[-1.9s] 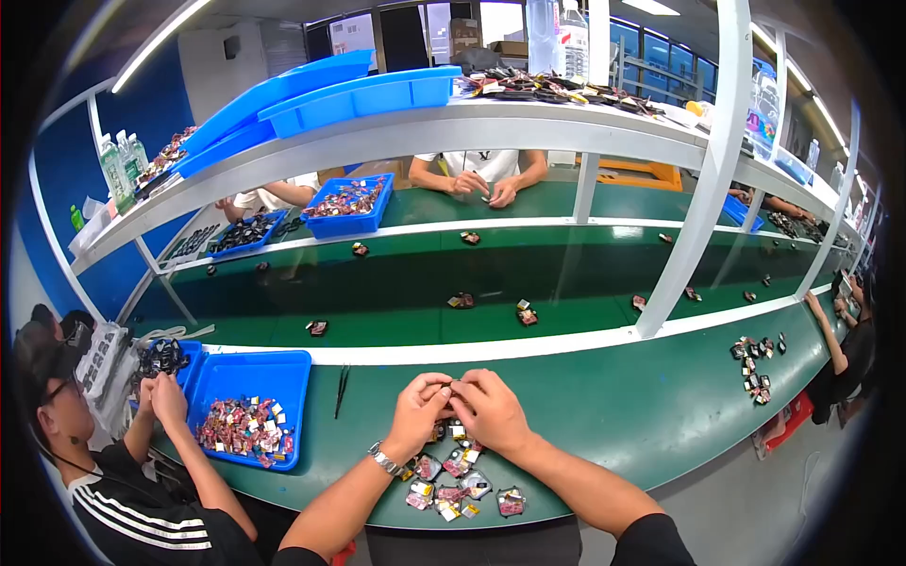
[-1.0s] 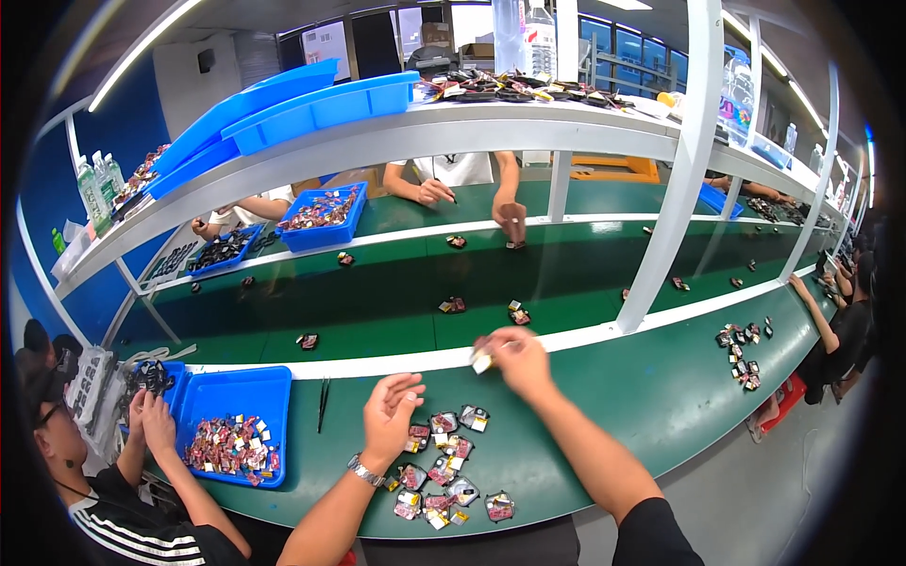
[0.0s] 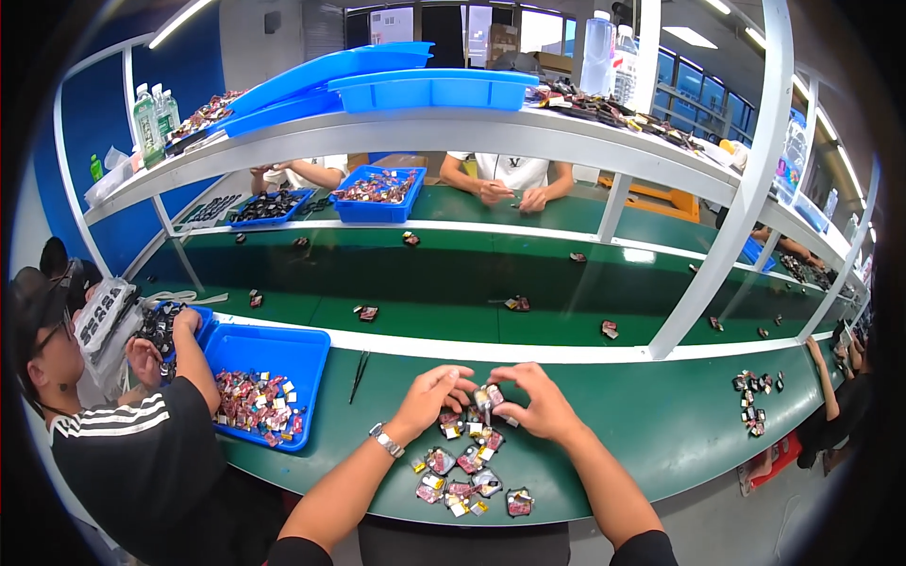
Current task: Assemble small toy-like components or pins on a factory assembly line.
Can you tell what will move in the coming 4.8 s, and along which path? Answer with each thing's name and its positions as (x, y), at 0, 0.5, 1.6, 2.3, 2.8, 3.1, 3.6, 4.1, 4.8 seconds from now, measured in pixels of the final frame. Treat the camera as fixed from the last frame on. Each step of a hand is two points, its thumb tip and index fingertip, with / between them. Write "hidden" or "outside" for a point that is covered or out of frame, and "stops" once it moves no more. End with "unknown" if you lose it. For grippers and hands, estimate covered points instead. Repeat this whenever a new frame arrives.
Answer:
black module with red circuit board: (488, 399) (482, 394) (495, 394) (500, 393) (504, 393) (509, 391) (516, 384) (515, 389) (526, 383)
left hand: (454, 373)/(470, 374) (472, 397)/(481, 379) (472, 405)/(482, 382) (466, 394)/(477, 382) stops
right hand: (498, 409)/(495, 373) (485, 400)/(488, 385) (486, 404)/(485, 399) (481, 404)/(478, 397) (479, 406)/(476, 395) (480, 406)/(476, 394) (483, 400)/(478, 387) (481, 399)/(485, 388) (477, 394)/(478, 382)

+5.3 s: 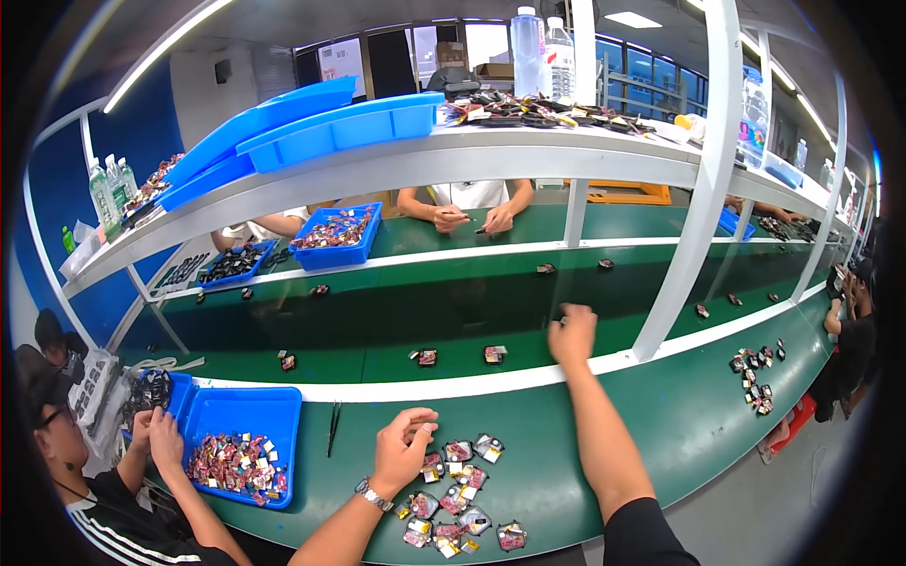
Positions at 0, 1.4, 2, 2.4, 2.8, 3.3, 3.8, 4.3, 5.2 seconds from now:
black module with red circuit board: (559, 313) (402, 468) (419, 463) (435, 462) (447, 461) (449, 457) (447, 455) (441, 457) (455, 453)
left hand: (428, 426)/(429, 414) (437, 423)/(451, 414) (446, 429)/(459, 422) (449, 439)/(459, 420) (446, 437)/(457, 422) (450, 436)/(459, 423) (451, 438)/(460, 424) (450, 439)/(455, 432) (450, 439)/(457, 423)
right hand: (555, 323)/(563, 307) (466, 448)/(449, 425) (469, 452)/(464, 445) (466, 445)/(464, 438) stops

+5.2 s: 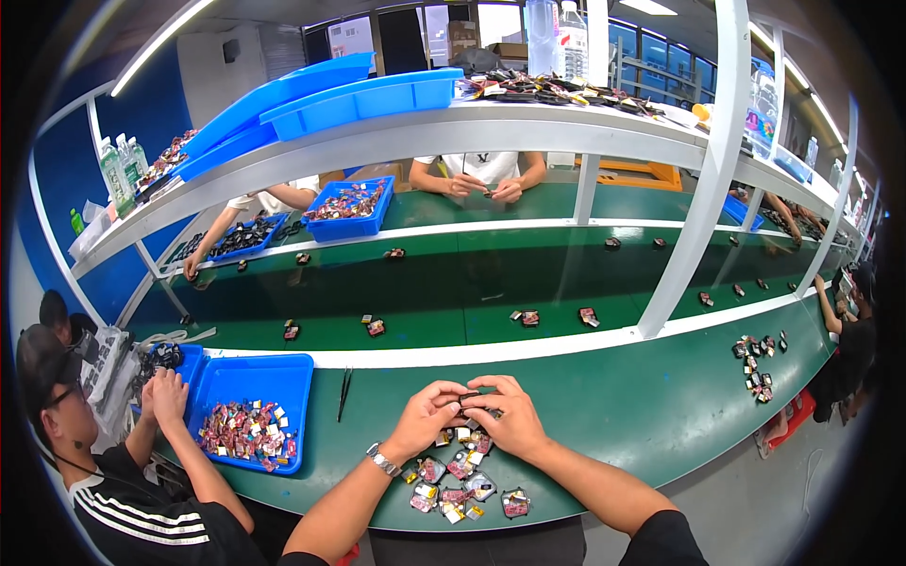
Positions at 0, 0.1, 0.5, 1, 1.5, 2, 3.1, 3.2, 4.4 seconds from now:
black module with red circuit board: (471, 400) (471, 400) (466, 395) (466, 394) (460, 396) (463, 395) (505, 346) (512, 337) (533, 327)
black module with red circuit board: (528, 318) (528, 318) (528, 318) (528, 318) (528, 318) (528, 318) (528, 318) (528, 318) (438, 427)
left hand: (458, 405)/(465, 390) (458, 405)/(466, 390) (454, 404)/(462, 387) (452, 399)/(459, 382) (453, 398)/(460, 383) (455, 396)/(457, 385) (445, 393)/(443, 373) (444, 393)/(443, 374) (451, 394)/(470, 393)
right hand: (472, 412)/(467, 403) (473, 412)/(467, 403) (468, 414)/(462, 402) (469, 410)/(461, 397) (471, 404)/(469, 393) (469, 402)/(469, 389) (498, 351)/(502, 345) (508, 338)/(513, 333) (483, 420)/(468, 372)

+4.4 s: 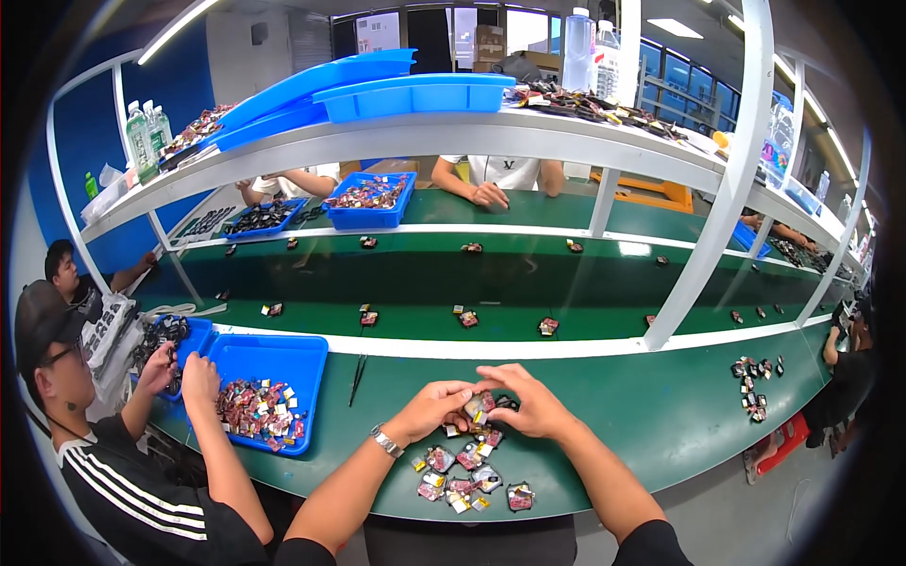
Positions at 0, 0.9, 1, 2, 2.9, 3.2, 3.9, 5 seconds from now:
black module with red circuit board: (478, 405) (478, 390) (478, 390) (500, 385) (499, 383) (492, 380) (501, 379) (490, 385)
right hand: (493, 415)/(483, 367) (484, 406)/(482, 400) (484, 405)/(482, 399) (480, 405)/(477, 397) (482, 405)/(476, 394) (479, 406)/(472, 392) (477, 407)/(470, 393) (481, 398)/(481, 388)

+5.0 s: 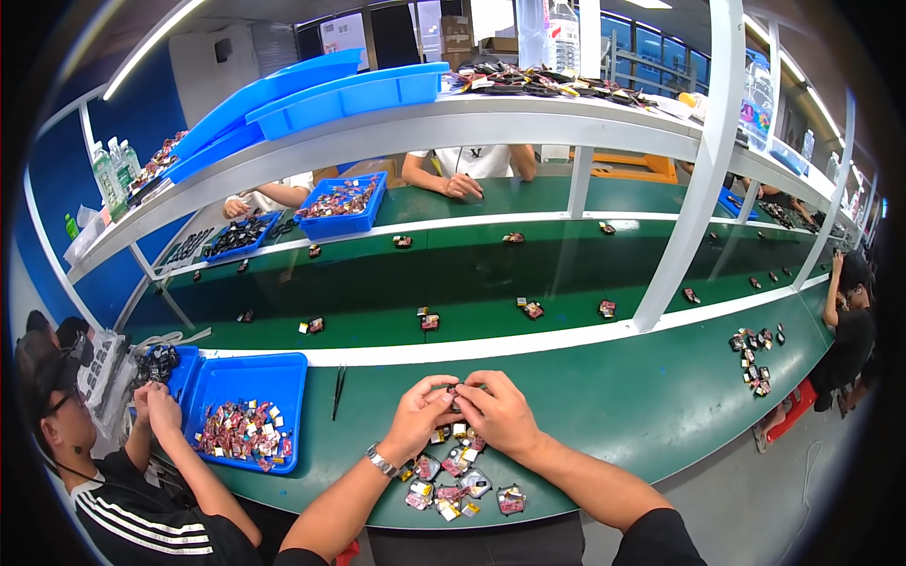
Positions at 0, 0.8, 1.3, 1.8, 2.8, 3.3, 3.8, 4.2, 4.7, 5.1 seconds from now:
black module with red circuit board: (454, 395) (464, 394) (465, 393) (517, 322) (524, 340) stops
black module with red circuit board: (531, 308) (531, 308) (531, 308) (531, 308) (438, 404) (431, 394) (433, 390) (434, 393) (445, 390) (447, 391)
left hand: (448, 397)/(455, 381) (450, 398)/(456, 386) (453, 403)/(458, 384) (434, 389)/(435, 371) (427, 373)/(447, 374) (436, 381)/(442, 364) (435, 382)/(440, 366) (438, 390)/(442, 372) (441, 398)/(445, 377) (436, 392)/(444, 378)
right hand: (463, 400)/(461, 390) (466, 397)/(465, 388) (466, 403)/(461, 395) (510, 317)/(519, 313) (469, 400)/(447, 358) (450, 385)/(452, 373) (456, 388)/(449, 379) (454, 397)/(452, 388) (452, 402)/(451, 394) (451, 405)/(448, 398)

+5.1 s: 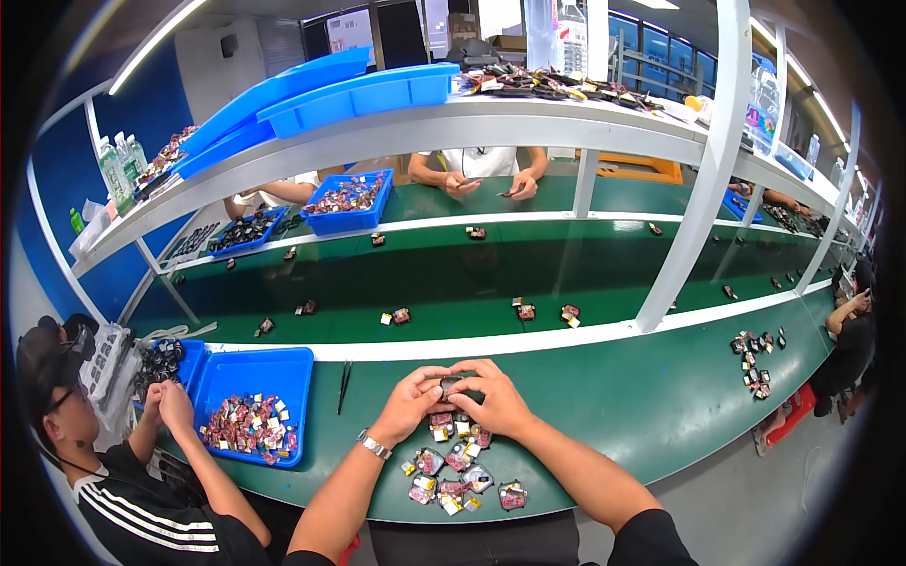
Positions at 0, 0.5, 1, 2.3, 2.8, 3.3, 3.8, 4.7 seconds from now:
black module with red circuit board: (452, 386) (449, 385) (452, 386) (450, 381) (450, 386) (504, 319) (518, 314) (518, 314)
black module with red circuit board: (525, 311) (525, 311) (525, 311) (525, 311) (525, 311) (525, 311) (593, 301) (524, 391)
left hand: (441, 387)/(448, 373) (438, 386)/(446, 373) (438, 387)/(443, 376) (444, 383)/(447, 375) (447, 389)/(449, 378) (433, 381)/(431, 365) (437, 381)/(441, 373) (442, 389)/(450, 376)
right hand: (455, 400)/(452, 393) (454, 396)/(448, 386) (453, 399)/(445, 385) (455, 386)/(456, 373) (456, 388)/(456, 378) (503, 312)/(510, 309) (580, 310)/(597, 303) (467, 402)/(452, 373)

